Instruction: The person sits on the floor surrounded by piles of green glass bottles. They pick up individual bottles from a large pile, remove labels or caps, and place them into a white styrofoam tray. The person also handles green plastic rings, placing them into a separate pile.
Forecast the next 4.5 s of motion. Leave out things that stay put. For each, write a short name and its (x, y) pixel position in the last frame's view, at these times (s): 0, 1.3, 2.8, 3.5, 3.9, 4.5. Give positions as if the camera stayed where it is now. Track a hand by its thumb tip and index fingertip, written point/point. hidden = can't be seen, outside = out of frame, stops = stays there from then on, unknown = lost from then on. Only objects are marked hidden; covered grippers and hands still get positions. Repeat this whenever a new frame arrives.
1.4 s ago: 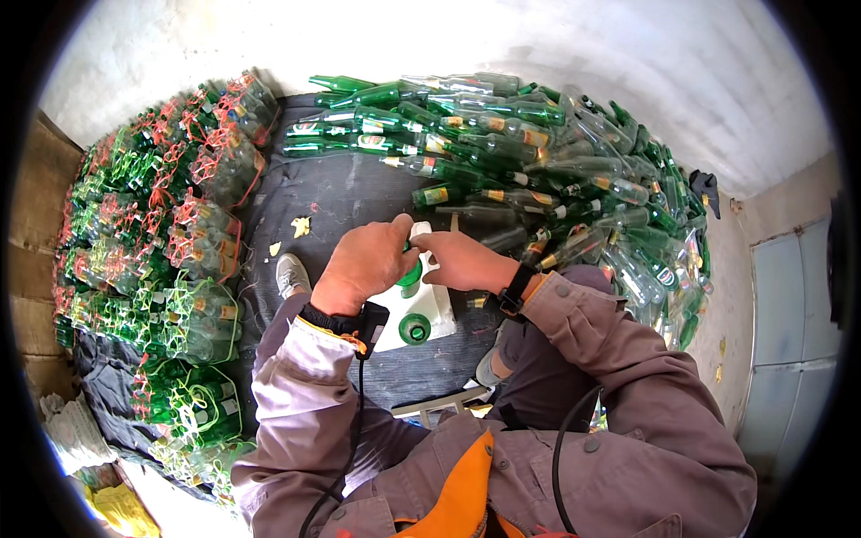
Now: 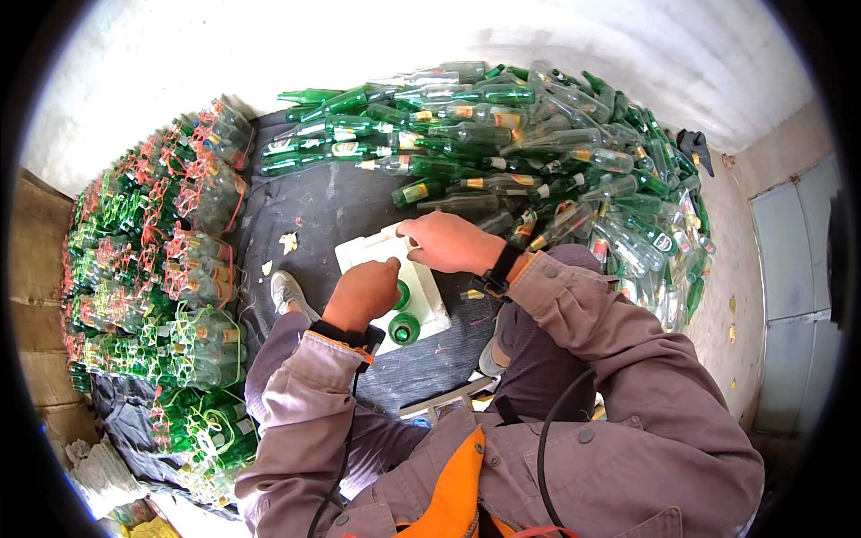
green glass bottle: hidden (627, 351) (627, 351) (619, 330) (621, 331) (635, 330)
left hand: (396, 292)/(387, 276) (295, 258)/(296, 248) (313, 271)/(314, 256) (308, 276)/(308, 265) (315, 269)/(315, 260) (315, 257)/(317, 244)
right hand: (414, 253)/(410, 237) (591, 170)/(582, 159) (605, 347)/(605, 348) (611, 337)/(614, 337) (609, 342)/(612, 339) (620, 337)/(623, 332)

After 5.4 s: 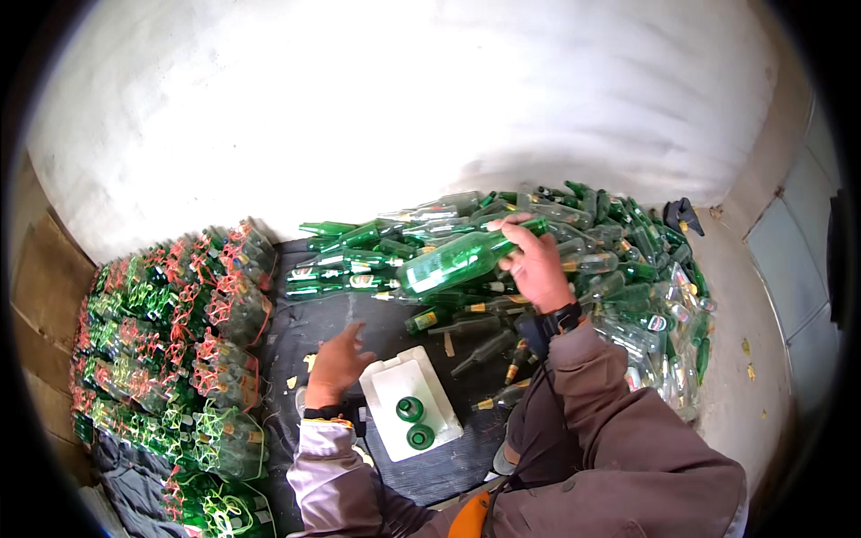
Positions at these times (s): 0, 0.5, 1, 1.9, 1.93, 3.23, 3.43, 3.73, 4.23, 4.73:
green glass bottle: (460, 260) (417, 307) (413, 312) (404, 321) (404, 322) (409, 330) (411, 338) (408, 354) (404, 374) (402, 378)
left hand: (372, 358)/(361, 324) (398, 360)/(374, 315) (392, 359)/(371, 319) (386, 369)/(365, 330) (387, 369)/(365, 330) (355, 366)/(343, 345) (357, 365)/(346, 345) (363, 365)/(353, 346) stops
right hand: (511, 228)/(509, 226) (459, 269)/(453, 265) (459, 254)/(460, 273) (447, 261)/(458, 279) (447, 261)/(458, 279) (429, 288)/(437, 292) (415, 309)/(429, 304) (403, 333)/(416, 323) (396, 360)/(406, 350) (394, 373)/(403, 363)

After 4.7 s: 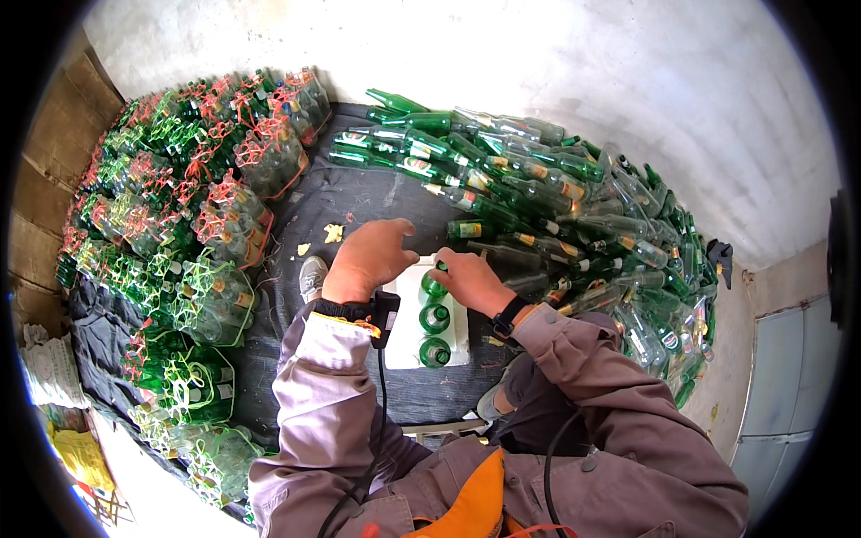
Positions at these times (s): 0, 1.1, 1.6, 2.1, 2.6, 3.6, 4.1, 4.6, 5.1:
green glass bottle: hidden hidden hidden hidden (663, 395) (663, 395) (663, 395) (671, 370) (668, 351)
left hand: (412, 256)/(408, 232) (411, 260)/(405, 235) (411, 258)/(407, 234) (398, 264)/(397, 237) (403, 258)/(410, 231) (359, 280)/(360, 263) (357, 272)/(359, 256) (356, 268)/(357, 254) (366, 269)/(367, 253)
right hand: (434, 273)/(447, 265) (430, 284)/(437, 276) (430, 287)/(437, 273) (581, 232)/(566, 234) (620, 366)/(615, 372) (540, 405)/(538, 410) (561, 413)/(564, 414) (581, 394)/(591, 401) (582, 388)/(598, 395)

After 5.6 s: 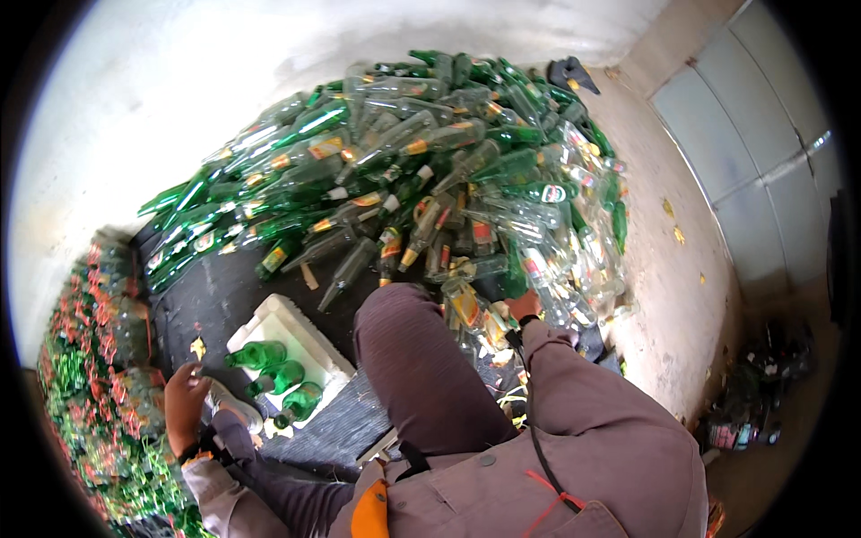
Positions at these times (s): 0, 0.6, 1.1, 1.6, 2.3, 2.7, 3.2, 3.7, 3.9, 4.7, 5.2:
green glass bottle: (514, 272) (468, 222) (129, 273) (155, 320) (208, 325) (227, 329) (238, 333) stops
left hand: (207, 382)/(199, 367) (166, 328)/(163, 316) (150, 322)/(144, 302) (142, 311)/(151, 315) (192, 313)/(187, 317) (210, 318)/(202, 320) (224, 325)/(215, 325) (223, 332)/(210, 322) (216, 331)/(202, 320) (199, 348)/(187, 335) (197, 350)/(187, 338)
right hand: (504, 300)/(528, 291) (478, 220)/(493, 199) (217, 274)/(210, 224) (226, 301)/(202, 267) (230, 285)/(228, 265) (229, 286)/(232, 270) unknown

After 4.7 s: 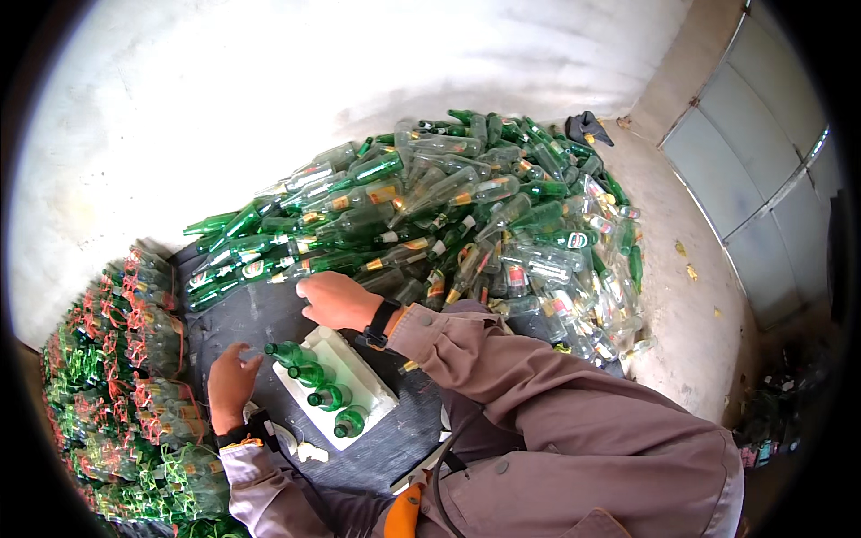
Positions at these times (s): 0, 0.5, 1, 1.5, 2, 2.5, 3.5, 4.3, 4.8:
pale green glass bottle: (541, 215) (541, 215) (541, 215) (541, 215) (541, 215) (541, 215) (541, 215) (544, 216) (558, 212)
left hand: (259, 360)/(246, 347) (255, 363)/(244, 351) (234, 346)/(224, 334) (265, 415)/(267, 415) (282, 430)/(282, 431) (310, 455)/(310, 454) (327, 466)/(324, 469) (324, 466)/(320, 467) (310, 454)/(308, 452)
right hand: (310, 312)/(311, 298) (314, 306)/(316, 293) (339, 255)/(342, 247) (529, 242)/(525, 248) (509, 335)/(510, 341) (504, 317)/(501, 325) (516, 237)/(510, 246) (516, 224)/(513, 233) (537, 218)/(534, 225)

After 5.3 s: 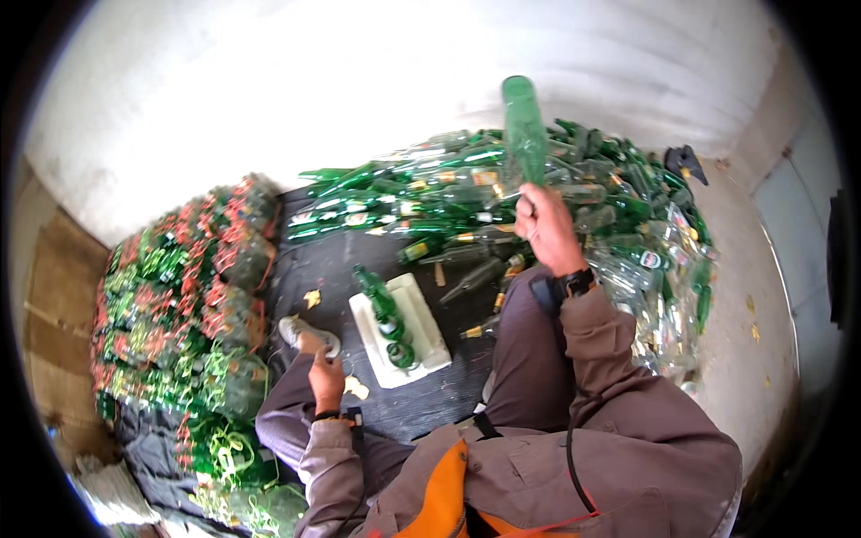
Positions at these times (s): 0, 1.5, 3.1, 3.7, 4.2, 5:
pale green glass bottle: (523, 130) (344, 356) (370, 348) (383, 347) stops
left hand: (337, 358)/(330, 348) (357, 347)/(345, 338) (384, 349)/(368, 336) (374, 377)/(365, 370) (380, 391)/(373, 394) (377, 401)/(373, 402)
right hand: (530, 188)/(529, 197) (423, 289)/(425, 292) (420, 293)/(421, 298) (419, 278)/(420, 282) (483, 215)/(481, 221) (616, 294)/(614, 302)

